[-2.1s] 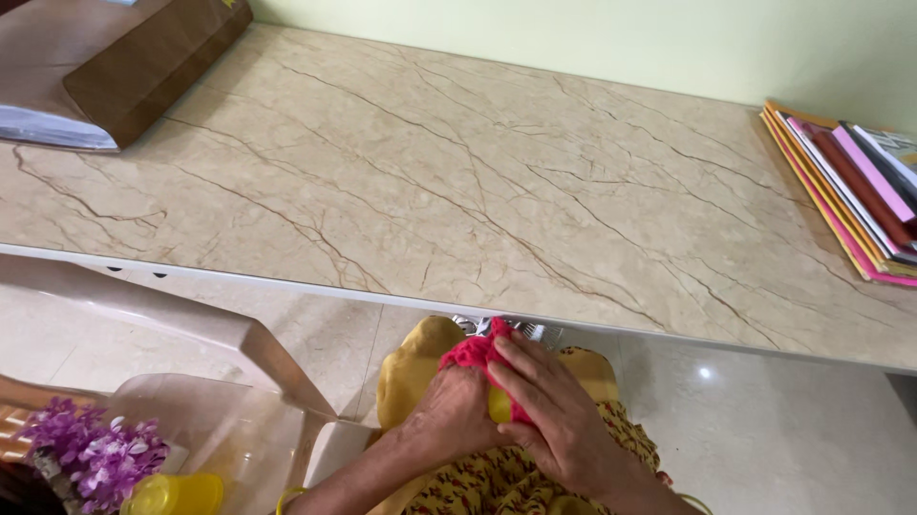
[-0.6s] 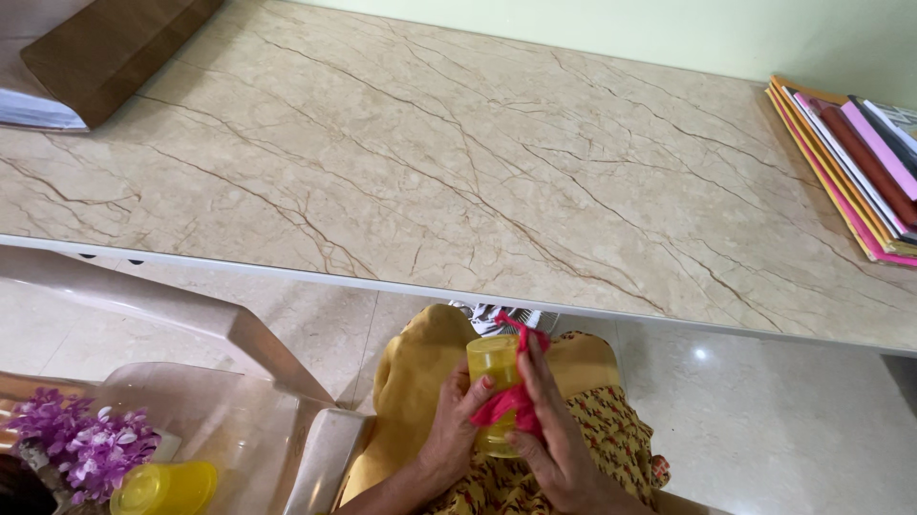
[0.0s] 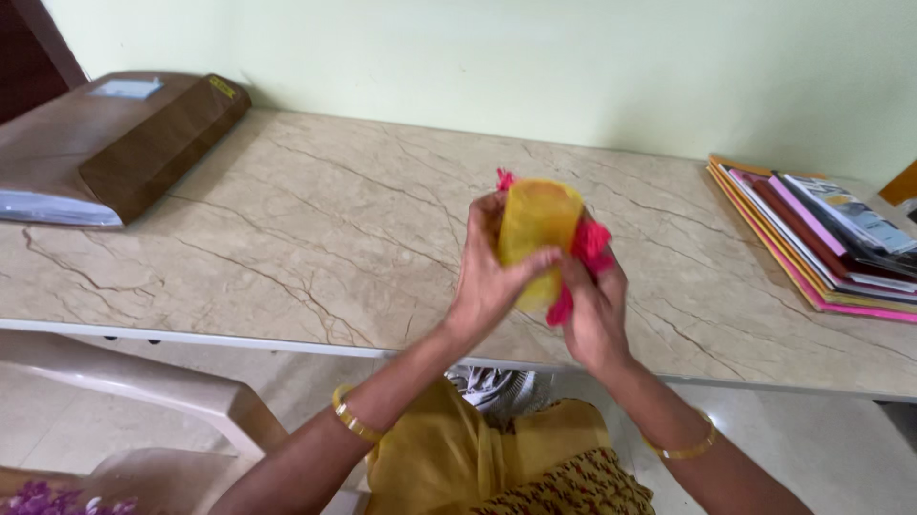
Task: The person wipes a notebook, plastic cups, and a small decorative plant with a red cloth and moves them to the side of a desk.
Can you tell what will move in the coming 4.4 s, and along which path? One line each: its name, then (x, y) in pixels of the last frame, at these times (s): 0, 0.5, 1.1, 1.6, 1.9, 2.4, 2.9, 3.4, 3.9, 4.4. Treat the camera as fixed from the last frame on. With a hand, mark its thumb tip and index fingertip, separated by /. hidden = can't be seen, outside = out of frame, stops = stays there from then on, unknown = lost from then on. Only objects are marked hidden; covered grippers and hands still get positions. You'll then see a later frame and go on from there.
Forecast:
red cloth: (585, 250) (505, 151) (520, 179) (544, 176) (547, 172) (564, 144) (550, 144) (545, 166) stops
yellow plastic cup: (537, 236) (494, 135) (512, 173) (517, 183) (515, 181) (528, 200) (510, 179) (507, 173) (510, 178) (510, 186)
left hand: (559, 255)/(512, 201) (495, 119)/(492, 131) (501, 146)/(514, 165) (494, 144)/(515, 160) (497, 141)/(489, 151) (514, 140)/(533, 171) (476, 130)/(512, 163) (471, 126)/(507, 154) (466, 138)/(506, 148) (479, 127)/(514, 159)
right hand: (566, 258)/(572, 218) (520, 146)/(532, 115) (521, 168)/(523, 152) (545, 155)/(529, 157) (541, 155)/(530, 159) (574, 138)/(548, 145) (554, 133)/(541, 136) (548, 149)/(528, 161) (551, 149)/(534, 148) (520, 163)/(527, 129)

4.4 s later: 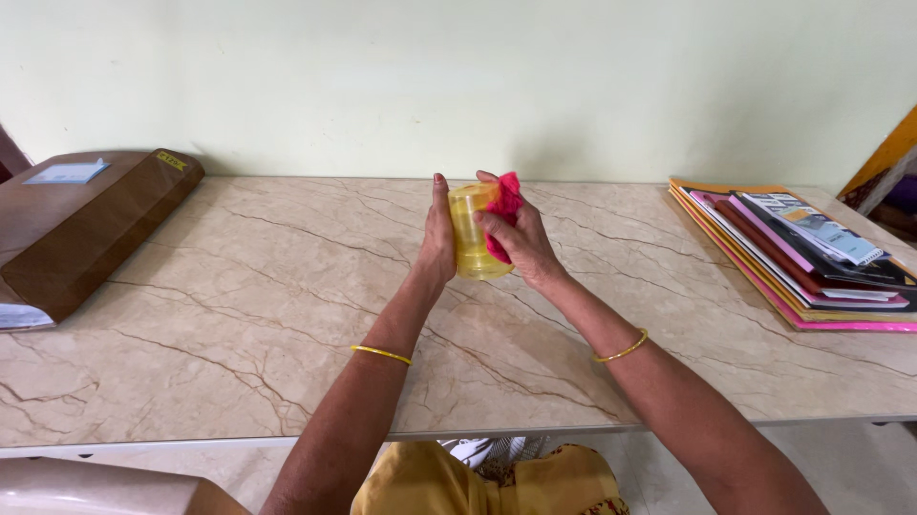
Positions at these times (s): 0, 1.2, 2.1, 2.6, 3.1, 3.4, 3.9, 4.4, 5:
red cloth: (503, 212) (505, 195) (476, 245) (476, 246) (463, 238) (458, 252) (437, 274) (440, 278) (431, 270)
yellow plastic cup: (476, 229) (466, 201) (319, 177) (272, 165) stops
left hand: (434, 178)/(474, 203) (423, 168)/(443, 168) (346, 188)/(289, 179) (353, 215)/(314, 189) (398, 222)/(368, 209) (396, 316)/(381, 283) outside outside (201, 497)/(222, 400)
right hand: (474, 216)/(480, 177) (495, 201)/(486, 190) (472, 235)/(464, 242) (471, 241)/(460, 239) (458, 234)/(448, 230) (445, 243)/(433, 236) (423, 263)/(410, 255) (426, 273)/(420, 260) (426, 277)/(428, 275)

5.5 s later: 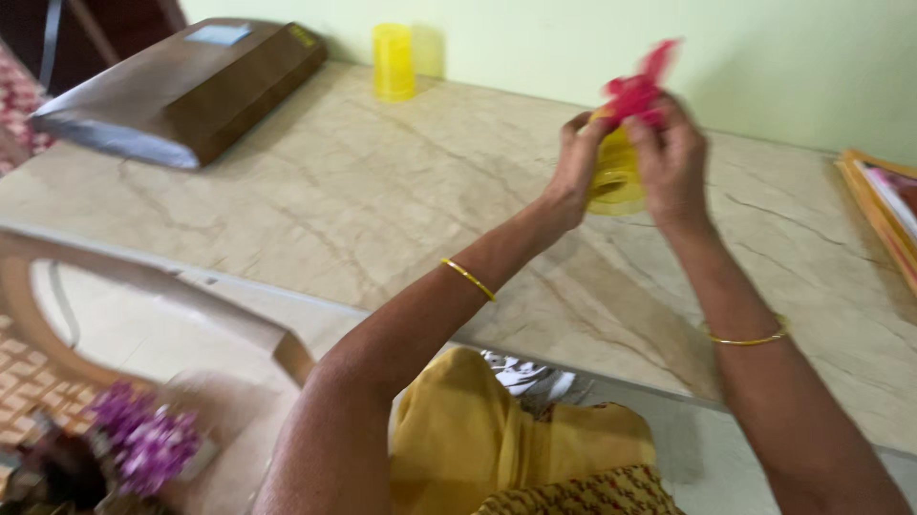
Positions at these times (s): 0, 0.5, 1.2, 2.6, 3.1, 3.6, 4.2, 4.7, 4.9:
red cloth: (635, 94) (650, 117) (654, 127) (639, 134) (616, 161) (631, 145) (591, 184) (598, 210) (633, 168)
yellow plastic cup: (616, 169) (632, 188) (602, 149) (597, 164) (584, 199) (564, 137) (538, 112) (482, 95) (503, 103)
yellow plastic cup: hidden hidden hidden hidden hidden hidden (512, 150) (525, 173) (562, 167)
left hand: (602, 124)/(593, 119) (658, 195)/(604, 90) (592, 107)/(594, 115) (573, 109)/(586, 134) (594, 115)/(595, 151) (501, 99)/(551, 109) (518, 68)/(508, 90) (441, 60)/(459, 74) (473, 62)/(484, 76)
right hand: (635, 119)/(637, 95) (659, 116)/(630, 111) (647, 121)/(616, 126) (615, 128)/(632, 102) (607, 158)/(606, 148) (628, 137)/(608, 135) (583, 165)/(580, 162) (577, 201)/(584, 198) (618, 163)/(621, 146)

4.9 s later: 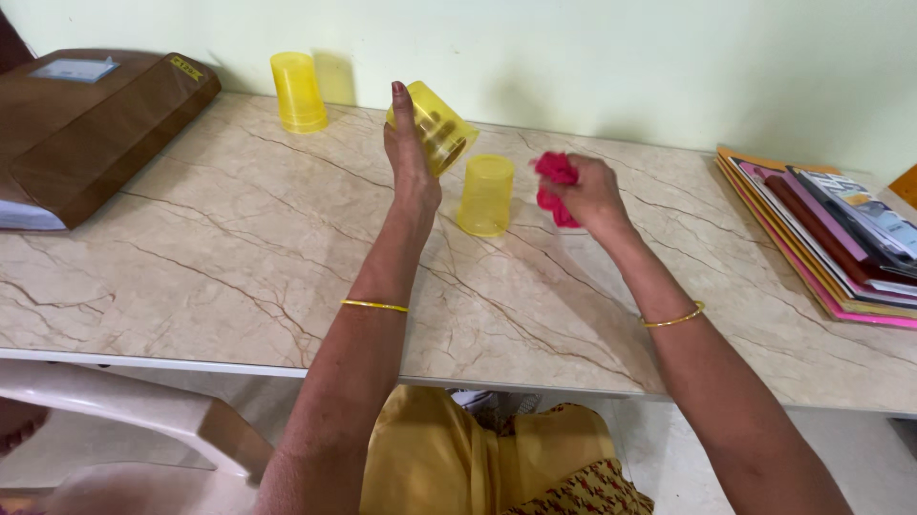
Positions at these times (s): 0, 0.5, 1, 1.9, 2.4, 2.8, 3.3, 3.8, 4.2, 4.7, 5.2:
red cloth: (556, 186) (591, 138) (541, 233) (545, 180) (535, 150) (572, 144) (560, 144) (581, 130) (541, 147) (535, 159) (543, 176)
yellow plastic cup: (433, 129) (527, 141) (535, 156) (520, 149) (563, 147) (500, 107) (565, 150) (558, 166) (523, 135) (522, 135) (414, 83)
left hand: (398, 89)/(406, 100) (473, 110)/(484, 115) (496, 129)/(505, 150) (479, 123)/(489, 137) (538, 136)/(515, 135) (490, 91)/(434, 78) (574, 161)/(519, 68) (566, 164)/(523, 123) (518, 119)/(483, 116) (514, 117)/(487, 118) (414, 80)/(361, 50)
right hand: (542, 181)/(542, 166) (591, 117)/(606, 97) (521, 203)/(505, 162) (552, 173)/(547, 155) (542, 176)/(531, 156) (592, 164)/(587, 136) (567, 145)/(559, 111) (596, 134)/(572, 110) (546, 149)/(551, 114) (533, 167)/(551, 129) (549, 172)/(536, 174)

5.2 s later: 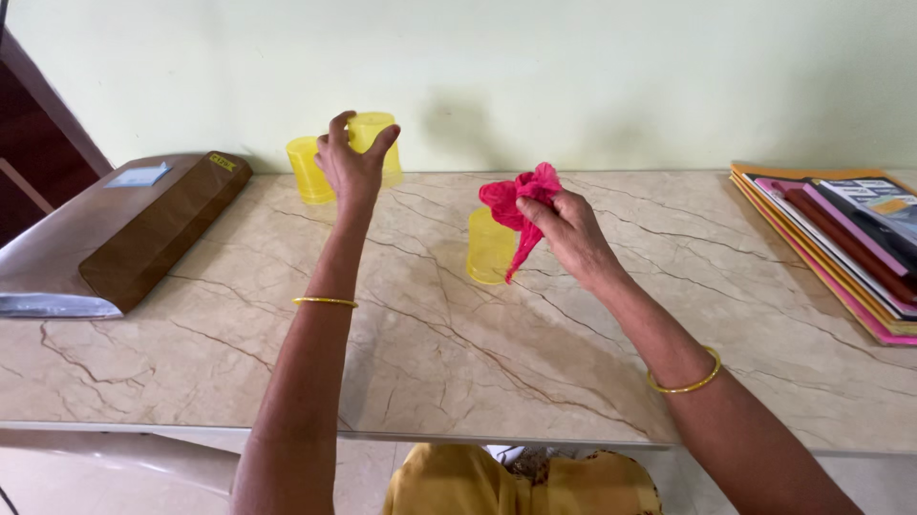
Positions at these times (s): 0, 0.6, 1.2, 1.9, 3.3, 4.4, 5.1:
red cloth: (520, 207) (517, 222) (549, 224) (559, 217) (547, 301) (619, 161) (590, 171)
yellow plastic cup: (309, 170) (309, 170) (308, 140) (559, 109) (377, 56) (504, 112) (522, 139)
yellow plastic cup: hidden hidden hidden (555, 165) (491, 306) (521, 303) (521, 303)
yellow plastic cup: (374, 149) (377, 165) (372, 171) stops
left hand: (398, 136)/(350, 119) (391, 178)/(351, 143) (330, 136)/(286, 116) (559, 96)/(529, 66) (347, 5)/(393, 3) (524, 76)/(528, 82) (551, 99)/(556, 108)
right hand: (523, 203)/(516, 206) (518, 221)/(514, 219) (537, 212)/(526, 219) (552, 170)/(551, 180) (541, 333)/(503, 282) (628, 163)/(657, 139) (560, 225)/(561, 193)

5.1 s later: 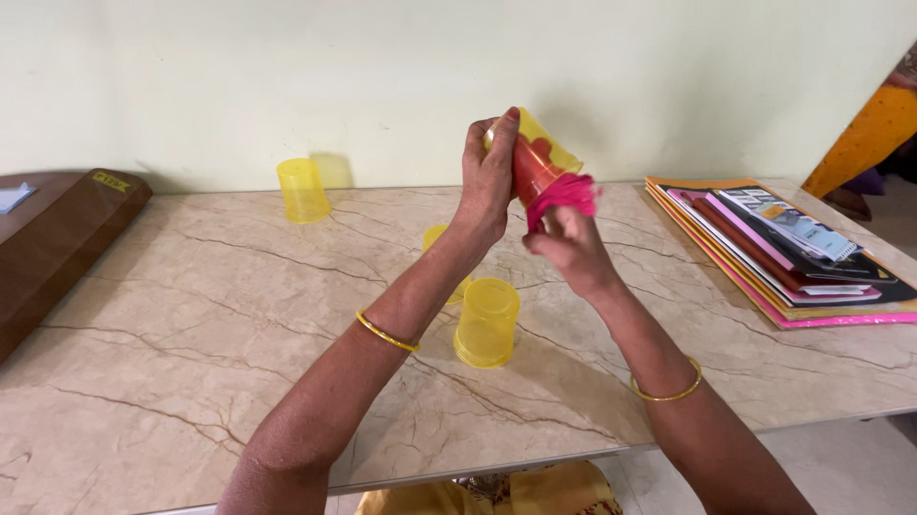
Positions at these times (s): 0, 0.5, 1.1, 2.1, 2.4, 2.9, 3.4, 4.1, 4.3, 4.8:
red cloth: (550, 185) (558, 197) (551, 216) (552, 218) (555, 216) (576, 200) (559, 213) (546, 219) (592, 200) (573, 205)
yellow plastic cup: (532, 154) (422, 92) (239, 194) (224, 185) stops
yellow plastic cup: (302, 190) (302, 190) (302, 190) (309, 175) (271, 173) stops
yellow plastic cup: (446, 260) (446, 260) (446, 260) (446, 260) (446, 260) (446, 260) (546, 193) (553, 183) (580, 168) (558, 169)
left hand: (514, 113)/(512, 122) (436, 57)/(377, 45) (265, 190)/(210, 170) (360, 210)/(346, 194) (336, 209)/(312, 188) (471, 285)/(484, 234) (534, 151)/(526, 158) (552, 150)/(532, 155) (568, 144)/(555, 116) (551, 154)/(535, 125)
right hand: (523, 239)/(523, 206) (563, 197)/(565, 181) (550, 216)/(550, 201) (553, 217)/(554, 200) (556, 214)/(557, 198) (576, 185)/(571, 175) (556, 209)/(544, 188) (512, 229)/(514, 196) (570, 186)/(542, 155) (534, 213)/(524, 186)

